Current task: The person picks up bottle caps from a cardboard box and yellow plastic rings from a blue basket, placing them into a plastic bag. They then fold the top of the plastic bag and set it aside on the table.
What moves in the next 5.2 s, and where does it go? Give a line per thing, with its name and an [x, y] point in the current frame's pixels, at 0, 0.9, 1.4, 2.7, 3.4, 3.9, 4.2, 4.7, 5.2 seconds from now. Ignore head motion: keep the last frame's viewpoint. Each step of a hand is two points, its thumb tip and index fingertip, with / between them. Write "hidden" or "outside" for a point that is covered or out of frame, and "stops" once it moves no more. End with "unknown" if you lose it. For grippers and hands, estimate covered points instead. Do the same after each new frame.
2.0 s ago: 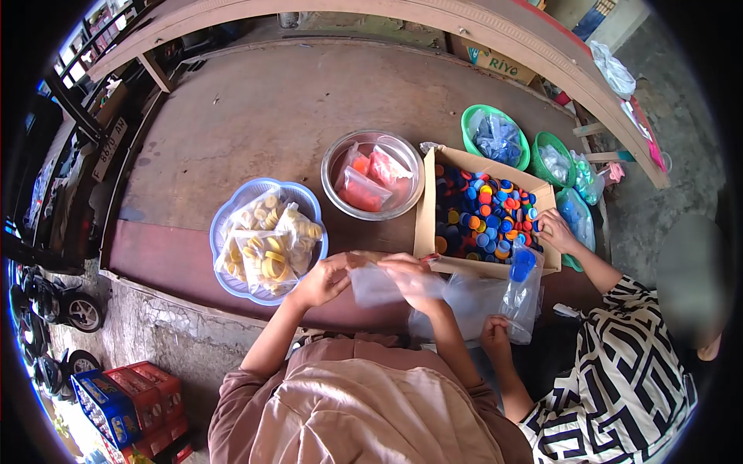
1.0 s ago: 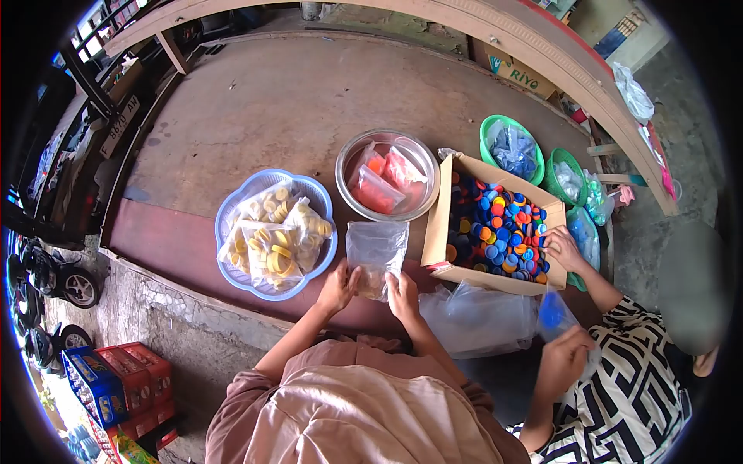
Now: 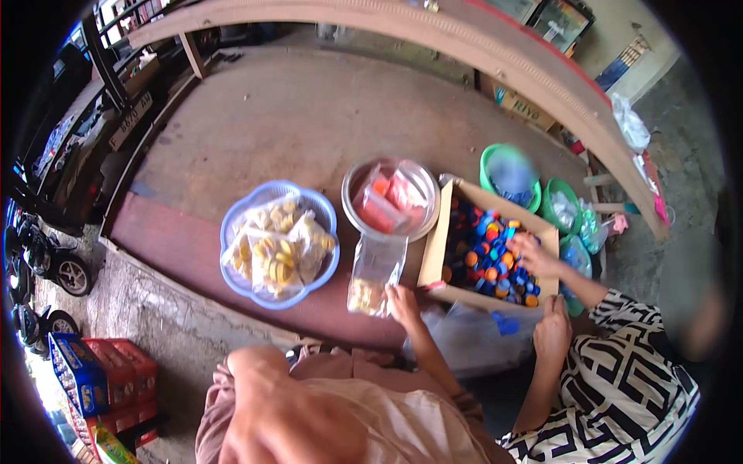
clear plastic bag of yellow caps: [375, 277] [378, 283] [381, 292] stops
left hand: outside [362, 286]/[358, 286] [359, 289]/[351, 287] [352, 279]/[353, 267] [354, 313]/[353, 307] [352, 300]/[349, 289] [349, 281]/[340, 261] [352, 293]/[351, 285] [352, 292]/[351, 282]
right hand: [386, 285]/[384, 296] [394, 287]/[391, 290] [417, 279]/[409, 276] [411, 284]/[421, 265] [409, 286]/[415, 263] [412, 286]/[418, 263] [417, 286]/[425, 280] [417, 287]/[413, 284] [416, 293]/[420, 278]

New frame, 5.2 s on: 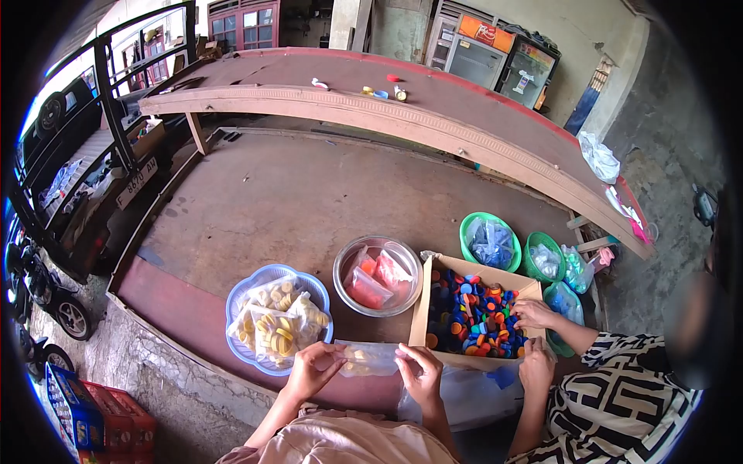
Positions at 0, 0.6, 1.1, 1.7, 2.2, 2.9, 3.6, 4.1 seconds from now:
left hand: [343, 360]/[341, 352] [342, 351]/[340, 346] [338, 327]/[338, 325] [337, 342]/[338, 340] [339, 345]/[336, 334] [339, 350]/[339, 346] [339, 357]/[342, 354] [343, 367]/[343, 355]
right hand: [399, 358]/[401, 346] [404, 351]/[409, 342] [400, 331]/[400, 326] [389, 354]/[391, 346] [393, 351]/[397, 341] [390, 355]/[390, 351] [389, 361]/[388, 354] [387, 371]/[385, 362]

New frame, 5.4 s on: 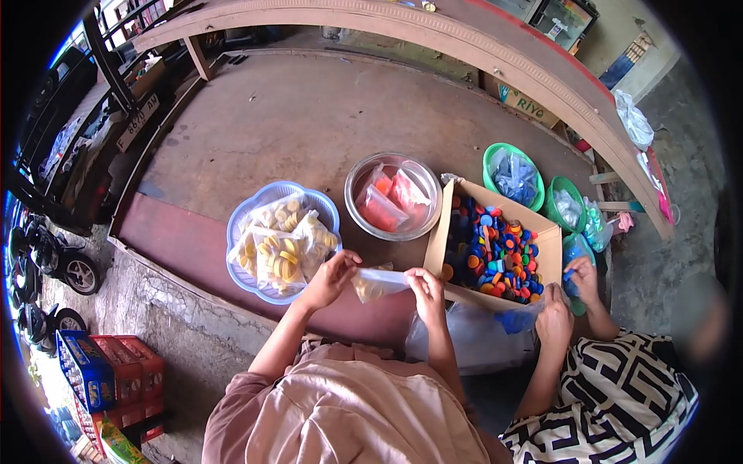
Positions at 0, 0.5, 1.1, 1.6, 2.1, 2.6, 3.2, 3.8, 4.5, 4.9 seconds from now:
clear plastic bag of yellow caps: [377, 283] [373, 271] [379, 269] [378, 270] [379, 270] [380, 273] [379, 275] [379, 273] [377, 333] [288, 212]
left hand: [356, 268]/[358, 264] [358, 256]/[362, 250] [364, 281]/[368, 265] [356, 277]/[360, 268] [356, 277]/[360, 270] [363, 276]/[367, 272] [361, 287]/[367, 276] [370, 283]/[369, 270] [362, 331]/[369, 308] [294, 223]/[265, 185]
right hand: [408, 278]/[406, 272] [411, 269]/[412, 254] [406, 282]/[408, 268] [407, 282]/[407, 269] [402, 289]/[403, 276] [403, 287]/[402, 280] [399, 287]/[400, 285] [389, 289]/[391, 282] [379, 315]/[371, 315] [388, 277]/[378, 264]

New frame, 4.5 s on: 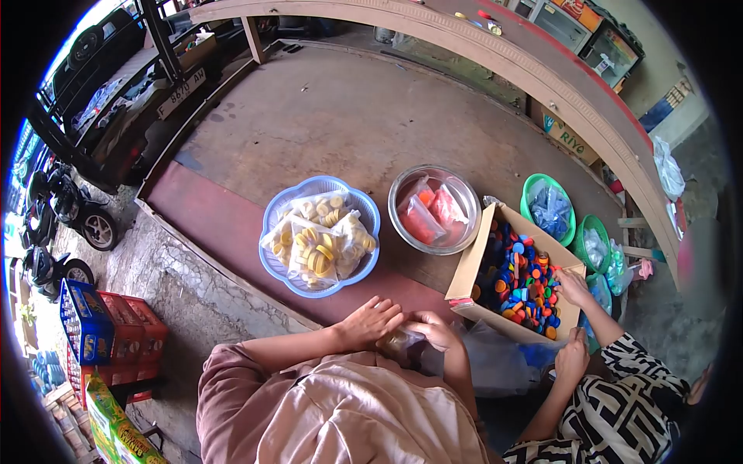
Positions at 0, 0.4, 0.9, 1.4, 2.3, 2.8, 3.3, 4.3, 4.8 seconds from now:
clear plastic bag of yellow caps: [398, 341] [333, 208] [328, 207] stops
clear plastic bag: hidden hidden hidden hidden [473, 349] [483, 346] [411, 331] [439, 299] [419, 297]
left hand: [385, 337]/[397, 315] [338, 219]/[313, 177] [333, 199]/[297, 184] [330, 194]/[297, 179] [420, 335]/[422, 298] [425, 347]/[431, 323] [396, 333]/[404, 306] [408, 334]/[412, 337] [411, 313]/[417, 326]
right hand: [405, 324]/[397, 322] [422, 288]/[415, 273] [425, 304]/[422, 292] [443, 310]/[447, 297] [466, 339]/[476, 337] [493, 331]/[498, 327] [401, 320]/[407, 306] [437, 324]/[445, 322] [444, 306]/[449, 303]

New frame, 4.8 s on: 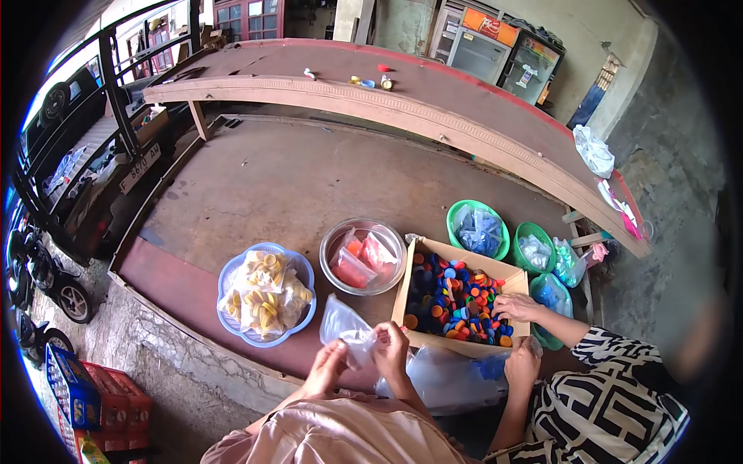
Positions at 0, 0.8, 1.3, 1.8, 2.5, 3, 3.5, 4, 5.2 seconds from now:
clear plastic bag: [346, 331] [359, 346] [370, 332] [360, 298] [384, 280] [376, 292] [352, 314] [358, 335] [366, 331]
left hand: [340, 344]/[348, 355] [341, 332]/[357, 335] [357, 343]/[362, 312] [338, 303]/[328, 292] [354, 311]/[341, 292] [356, 314]/[362, 295] [339, 324]/[341, 312] [368, 359]/[369, 317] [366, 353]/[362, 310]
right hand: [373, 335]/[376, 332] [379, 330]/[367, 328] [388, 317]/[375, 314] [402, 297]/[389, 299] [395, 305]/[413, 283] [389, 313]/[384, 301] [355, 343]/[352, 332] [358, 350]/[367, 339] [424, 301]/[431, 294]

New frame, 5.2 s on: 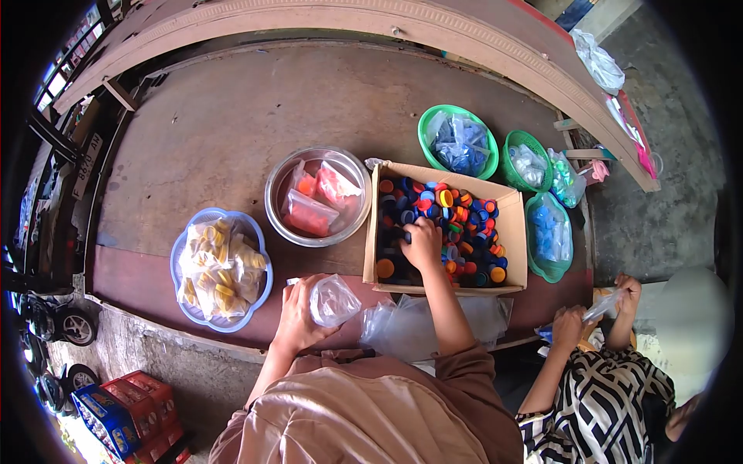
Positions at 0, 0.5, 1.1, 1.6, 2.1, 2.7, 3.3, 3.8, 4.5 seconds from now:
clear plastic bag: [331, 300] [327, 297] [336, 292] [337, 290] [340, 294] [339, 294] [339, 294] [338, 292] [348, 301]
yellow bottle cap: hidden [432, 237] [409, 236] hidden hidden [438, 238] [327, 303] [326, 301] [337, 309]
right hand: [399, 239]/[408, 229] [413, 244]/[426, 238] [408, 242]/[405, 228] [400, 243]/[398, 241] [395, 249]/[403, 238] [432, 247]/[443, 229] [437, 245]/[443, 235] [498, 250]/[498, 243] [436, 273]/[445, 257]

